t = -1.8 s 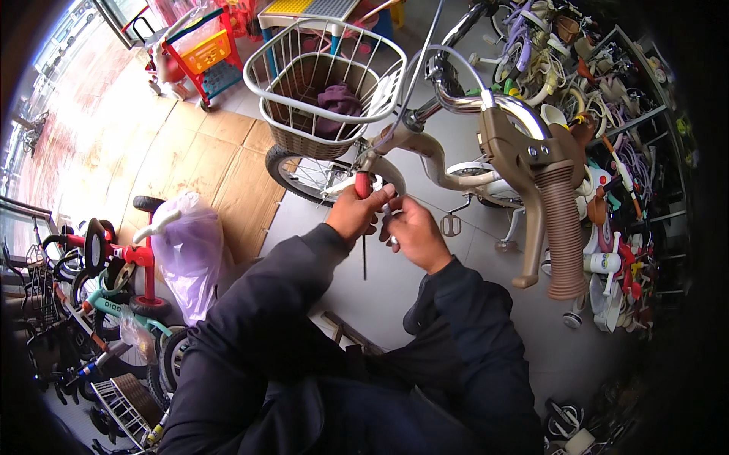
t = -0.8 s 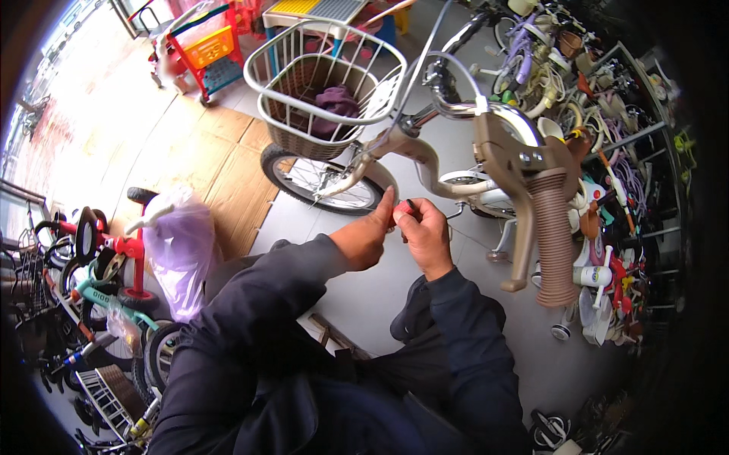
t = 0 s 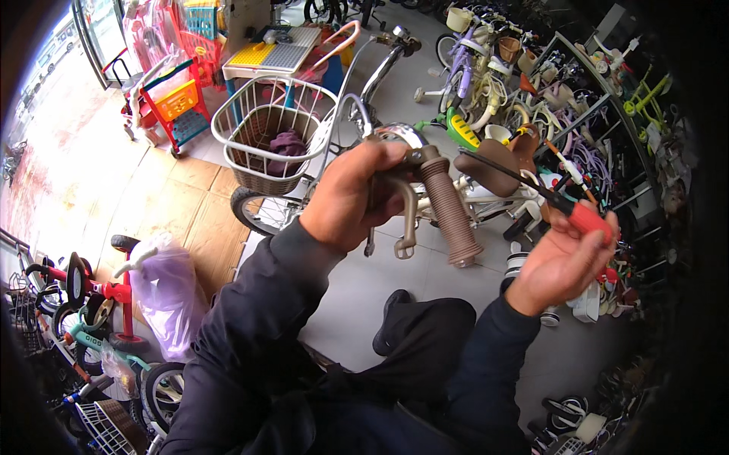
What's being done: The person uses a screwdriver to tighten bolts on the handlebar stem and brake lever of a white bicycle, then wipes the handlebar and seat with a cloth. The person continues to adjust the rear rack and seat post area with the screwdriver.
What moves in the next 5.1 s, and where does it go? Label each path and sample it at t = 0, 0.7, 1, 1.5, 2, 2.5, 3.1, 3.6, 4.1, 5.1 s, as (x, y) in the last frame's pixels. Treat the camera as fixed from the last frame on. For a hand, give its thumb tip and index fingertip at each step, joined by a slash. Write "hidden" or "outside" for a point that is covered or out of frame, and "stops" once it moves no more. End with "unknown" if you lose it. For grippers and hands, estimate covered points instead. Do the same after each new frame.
red-handled screwdriver: (558, 201) (554, 278) (535, 302) (536, 290) (414, 229) (301, 113) (320, 103) (302, 83) (294, 90) (344, 95)
white bicycle with wire basket: (382, 182) (376, 208) (375, 208) (374, 208) (333, 195) (289, 152) (297, 169) (297, 170) (292, 175) (290, 177)
left hand: (390, 141)/(413, 154) (384, 310)/(409, 274) (385, 321)/(414, 276) (397, 310)/(407, 281) (313, 267)/(349, 240) (263, 172)/(304, 173) (288, 180)/(323, 182) (286, 188)/(327, 183) (273, 197)/(315, 179) (271, 190)/(315, 204)
right hand: (601, 235)/(607, 207) (637, 296)/(655, 197) (622, 363)/(674, 173) (573, 328)/(669, 166) (466, 191)/outside (331, 9)/outside outside (311, 3)/outside outside (373, 14)/outside

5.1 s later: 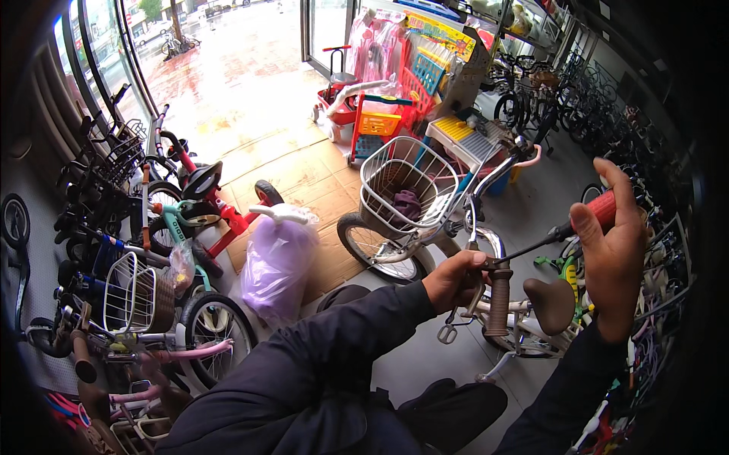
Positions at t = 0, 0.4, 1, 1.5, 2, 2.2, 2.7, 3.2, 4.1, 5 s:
left hand: (478, 250)/(489, 273) (478, 249)/(491, 273) (478, 256)/(495, 265) (479, 257)/(495, 262) (477, 257)/(494, 263) (475, 253)/(488, 269) (470, 256)/(489, 258) (471, 252)/(489, 261) (471, 251)/(488, 263) (473, 250)/(486, 275)
right hand: (587, 209)/(599, 161) (574, 205)/(599, 163) (581, 198)/(598, 155) (582, 202)/(600, 158) (582, 205)/(596, 161) (578, 205)/(596, 166) (577, 206)/(601, 161) (579, 212)/(599, 166) (576, 211)/(608, 174) (579, 222)/(605, 171)

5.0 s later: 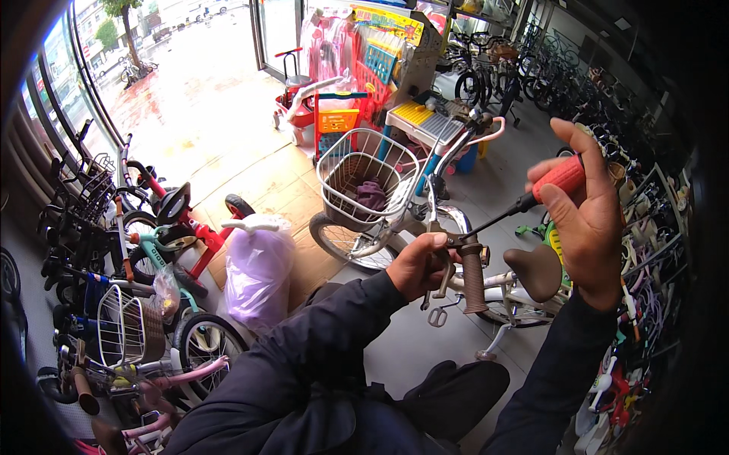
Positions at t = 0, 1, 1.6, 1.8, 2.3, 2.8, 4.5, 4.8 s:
red-handled screwdriver: (525, 202) (527, 208) (530, 210) (528, 207) (530, 214) (527, 213) (527, 210) (516, 186)
left hand: (438, 231)/(457, 253) (438, 236)/(456, 259) (438, 236)/(456, 258) (438, 236)/(456, 258) (437, 236)/(456, 260) (437, 236)/(457, 260) (421, 227)/(490, 234) (434, 234)/(492, 243)
right hand: (539, 184)/(562, 127) (542, 180)/(564, 135) (547, 185)/(565, 144) (541, 186)/(564, 138) (551, 192)/(568, 149) (536, 194)/(568, 151) (541, 192)/(583, 136) (529, 153)/(554, 101)

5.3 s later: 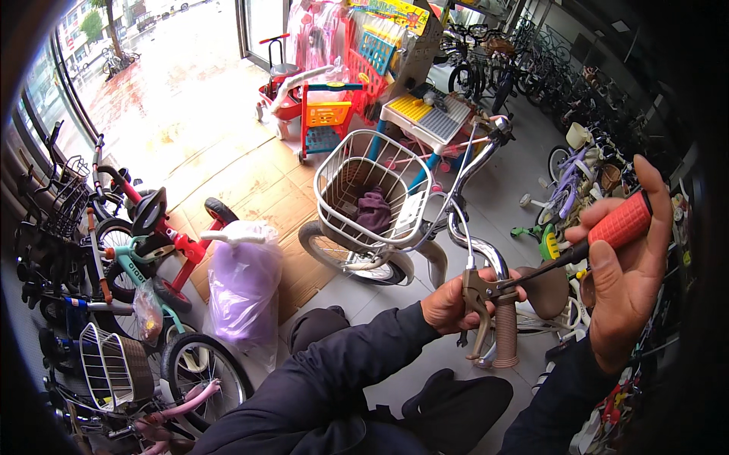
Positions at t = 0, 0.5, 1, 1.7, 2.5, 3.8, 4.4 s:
red-handled screwdriver: (578, 251) (585, 251) (591, 258) (592, 275) (592, 271) (594, 282) (592, 300)
left hand: (454, 274)/(513, 272) (456, 277)/(514, 273) (461, 271)/(513, 271) (484, 299)/(514, 273) (458, 275)/(512, 272) stops
right hand: (603, 239)/(638, 159) (618, 244)/(646, 166) (616, 255)/(644, 182) (633, 270)/(657, 195) (626, 272)/(650, 202) (625, 288)/(652, 227) (621, 301)/(637, 258)

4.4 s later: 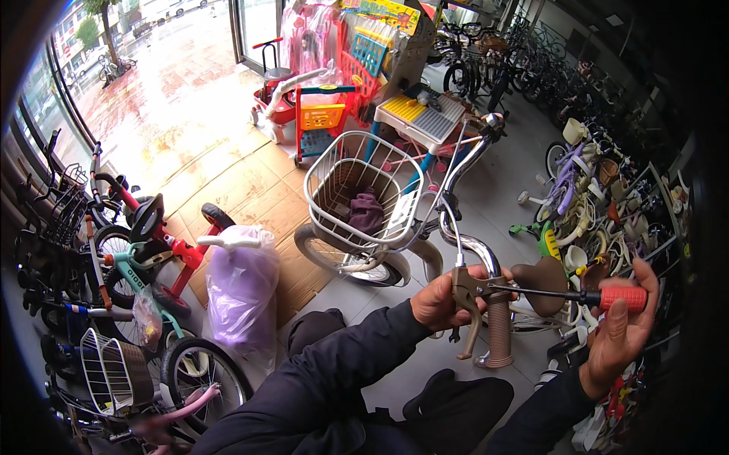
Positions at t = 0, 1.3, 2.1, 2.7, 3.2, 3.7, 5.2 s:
red-handled screwdriver: (590, 297) (571, 286) (546, 244) (462, 240) (456, 238) (487, 267) (382, 265)
white bicycle with wire basket: (431, 251) (446, 265) (431, 290) (424, 290) (420, 280) (424, 280) (461, 296)
left hand: (449, 273)/(507, 271) (463, 282)/(493, 301) (388, 397)/(428, 405) (389, 389)/(433, 407) (400, 368)/(442, 403) (438, 338)/(465, 370) (388, 237)/(403, 247)
right hand: (619, 298)/(636, 252) (598, 298)/(607, 282) (574, 255)/(575, 245) (472, 242)/(464, 243) (463, 222)/(459, 223) (493, 271)/(489, 271) (547, 302)/(551, 283)

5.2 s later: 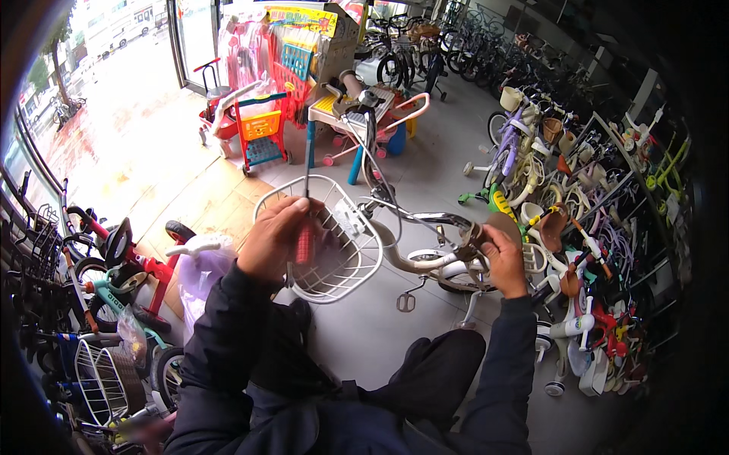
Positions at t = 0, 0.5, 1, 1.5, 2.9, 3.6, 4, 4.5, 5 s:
red-handled screwdriver: (304, 222) (329, 182) (325, 146) (336, 151) (348, 162) (347, 158) (347, 161) stops
white bicycle with wire basket: (399, 253) (409, 248) (400, 220) (396, 213) stops
left hand: (303, 198)/(320, 206) (335, 184)/(330, 191) (325, 149)/(325, 144) (337, 159)/(336, 150) (352, 172)/(346, 171) (356, 168)/(343, 161) (350, 172)/(344, 169) (354, 171)/(341, 165) (348, 175)/(341, 173)
right hand: (485, 243)/(484, 225) (475, 214)/(477, 199) (383, 132)/(383, 132) (368, 117)/(368, 122) (365, 116)/(362, 122) stops

